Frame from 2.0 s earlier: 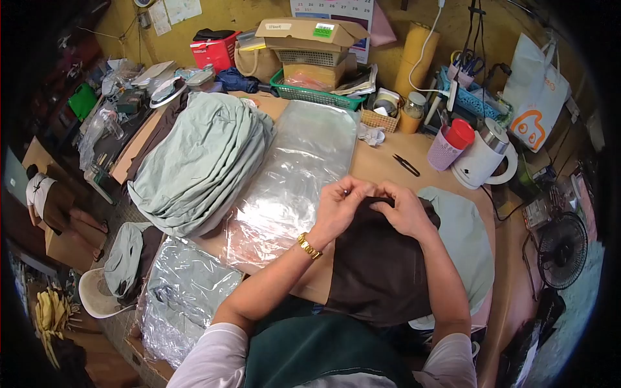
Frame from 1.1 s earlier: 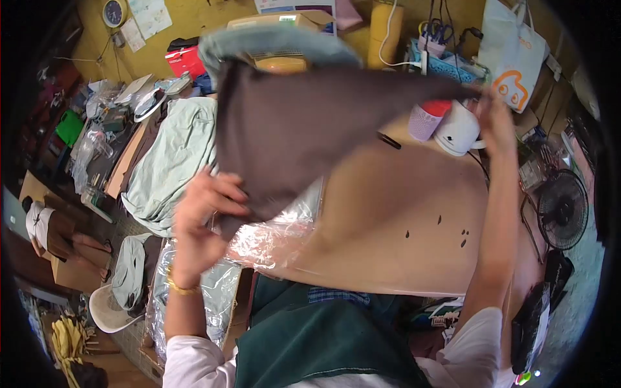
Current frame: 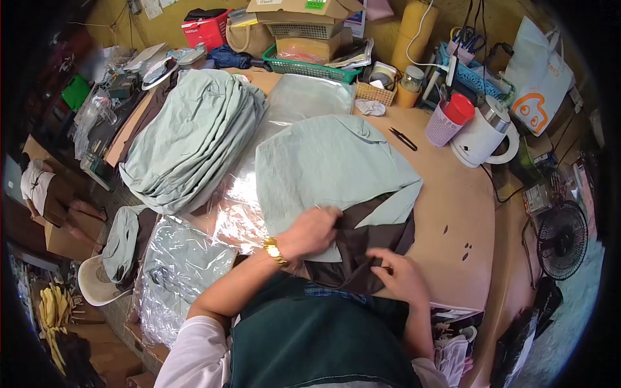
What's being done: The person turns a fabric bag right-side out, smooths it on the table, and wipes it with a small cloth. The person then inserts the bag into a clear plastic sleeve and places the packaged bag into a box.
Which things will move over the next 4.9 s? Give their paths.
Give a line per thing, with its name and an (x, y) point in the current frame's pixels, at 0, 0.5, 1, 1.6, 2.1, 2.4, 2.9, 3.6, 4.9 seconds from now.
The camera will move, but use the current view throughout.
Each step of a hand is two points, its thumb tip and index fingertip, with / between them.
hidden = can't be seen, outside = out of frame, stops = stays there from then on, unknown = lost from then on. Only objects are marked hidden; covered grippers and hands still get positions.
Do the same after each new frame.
pale green fabric bag with brown lining: (338, 189) (327, 213) (330, 190) (315, 185) (326, 208) (325, 205) (337, 206) (337, 207) (309, 137)
left hand: (338, 228)/(341, 218) (371, 255)/(377, 248) (297, 160)/(296, 146) (370, 243)/(375, 230) (343, 246)/(327, 216) (360, 226)/(349, 193) (305, 195)/(300, 197) (320, 231)/(318, 198) (334, 221)/(363, 178)
right hand: (380, 269)/(377, 259) (400, 236)/(398, 220) (381, 236)/(398, 202) (363, 250)/(390, 212) (372, 257)/(383, 256) (373, 257)/(383, 256) (378, 255)/(388, 252) (378, 252)/(386, 244) (365, 170)/(364, 137)

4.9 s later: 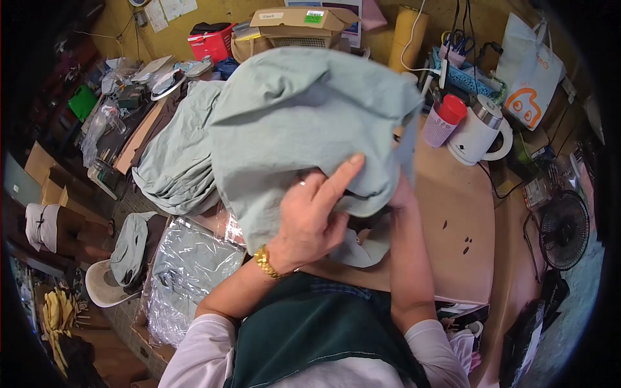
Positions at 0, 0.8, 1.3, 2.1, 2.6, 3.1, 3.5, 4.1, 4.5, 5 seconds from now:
pale green fabric bag with brown lining: (310, 136) (336, 110) (340, 142) (341, 188) (358, 264) (365, 260) (369, 82) (364, 172) (364, 174) (348, 182)
left hand: (334, 207)/(356, 165) (325, 184)/(313, 151) (300, 171)/(295, 163) (336, 182)/(321, 150) (300, 247)/(289, 230) (244, 219)/(267, 188) (244, 246)/(259, 229) (312, 264)/(305, 214) (339, 218)/(333, 198) (335, 237)/(340, 217)
right hand: (361, 164)/(359, 137) (415, 143)/(402, 124) (416, 148)/(404, 130) (365, 206)/(371, 194) (430, 292)/(441, 276) (471, 252)/(468, 239) (441, 210)/(444, 193) (421, 262)/(436, 235) (372, 221)/(376, 210) (364, 228)/(371, 216)

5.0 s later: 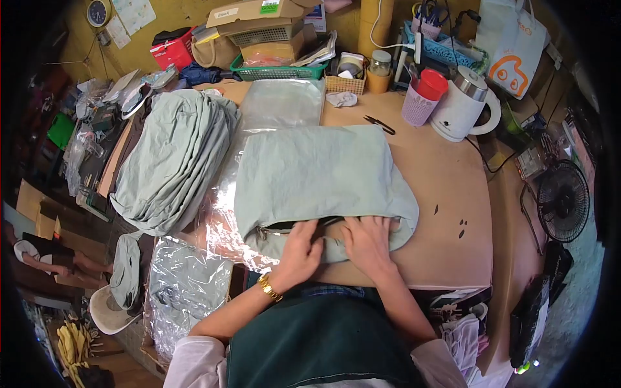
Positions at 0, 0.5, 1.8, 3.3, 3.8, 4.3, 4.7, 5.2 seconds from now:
pale green fabric bag with brown lining: (322, 179) (308, 185) (331, 190) (347, 190) (363, 196) (343, 211) (334, 213) (317, 178)
left hand: (316, 240)/(319, 218) (349, 193)/(350, 178) (344, 226)/(344, 219) (300, 247)/(293, 244) (318, 258)/(309, 254) (269, 258)/(262, 248) (268, 178)/(264, 174) (245, 160)/(242, 156)
right hand: (346, 227)/(352, 213) (316, 281)/(303, 258) (336, 266)/(339, 245) (354, 241)/(361, 238) (334, 258)/(333, 256) (444, 234)/(444, 231) (405, 153)/(403, 150) (410, 162)/(414, 159)

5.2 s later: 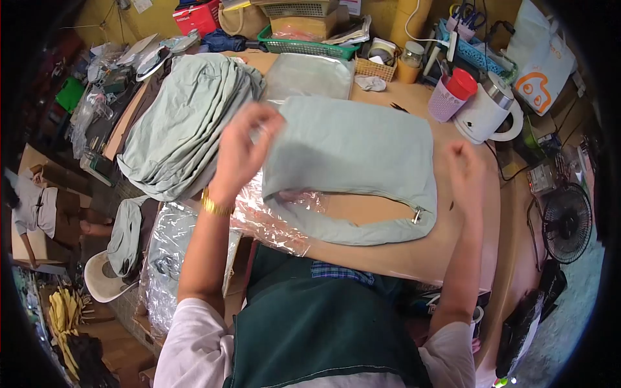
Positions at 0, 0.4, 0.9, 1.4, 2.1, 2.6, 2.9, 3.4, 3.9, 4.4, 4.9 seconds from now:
pale green fabric bag with brown lining: (351, 155) (351, 154) (346, 150) (353, 153) (335, 149) (322, 147) (322, 146) (321, 146) (313, 154) (308, 152) (327, 152)
left hand: (278, 126)/(274, 122) (292, 206)/(287, 201) (354, 213)/(336, 189) (362, 216)/(353, 206) (397, 202)/(389, 196) (386, 209)/(371, 193) (384, 197)/(370, 196) (384, 209)/(367, 205) (384, 212)/(366, 211) (386, 199)/(373, 198) (350, 229)/(333, 215)
right hand: (441, 154)/(445, 152) (411, 221)/(415, 223) (402, 214)/(408, 217) (421, 212)/(408, 203) (394, 220)/(382, 208) (395, 205)/(388, 207) (396, 208)/(385, 221) (401, 206)/(394, 204) (407, 207)/(398, 198) (388, 213)/(379, 206) (420, 187)/(416, 187)

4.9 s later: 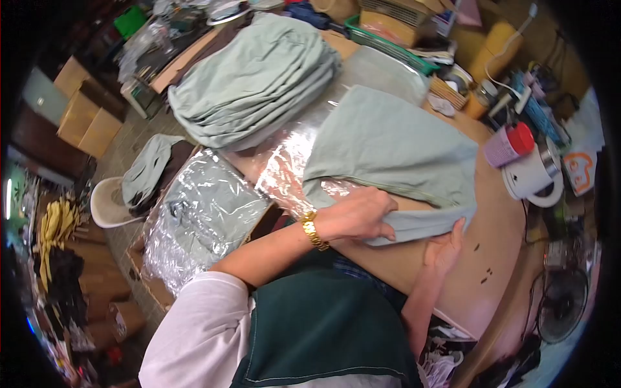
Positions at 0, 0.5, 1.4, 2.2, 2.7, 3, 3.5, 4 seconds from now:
pale green fabric bag with brown lining: (393, 155) (402, 159) (449, 150) (446, 171) (446, 169) (444, 170) (445, 172) (427, 165)
left hand: (393, 236)/(380, 217) (411, 210)/(396, 207) (408, 201)/(409, 199) (396, 201)/(405, 207) (396, 209)/(405, 214) (380, 175)/(391, 184) (392, 189)/(379, 205) (345, 156)/(368, 161)
right hand: (461, 219)/(457, 218) (400, 231)/(395, 221) (458, 207)/(459, 210) (421, 203)/(427, 203) (415, 188)/(422, 190) (410, 199)/(416, 203) (410, 204)/(415, 214) (430, 272)/(441, 255)

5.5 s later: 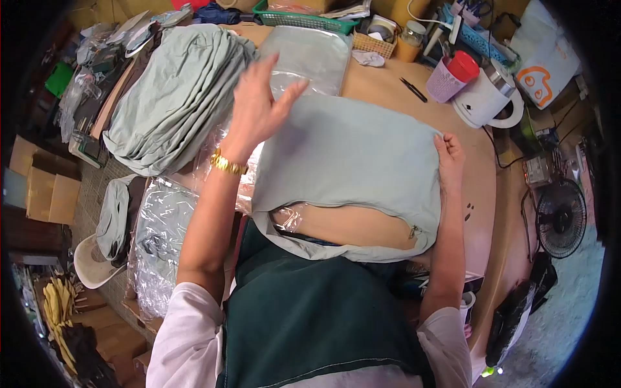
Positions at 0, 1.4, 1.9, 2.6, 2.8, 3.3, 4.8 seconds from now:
pale green fabric bag with brown lining: (349, 165) (358, 144) (355, 151) (355, 163) (351, 160) (343, 145) (367, 161)
left hand: (252, 86)/(231, 72) (270, 173)/(268, 160) (274, 142)/(276, 139) (285, 144)/(280, 139) (329, 168)/(331, 135) (373, 173)/(379, 138) (338, 180)/(337, 123)
right hand: (435, 137)/(434, 136) (430, 211)/(437, 207) (440, 173)/(440, 169) (425, 173)/(434, 170) (391, 168)/(412, 151) (411, 163)/(423, 159) (407, 196)/(425, 164)

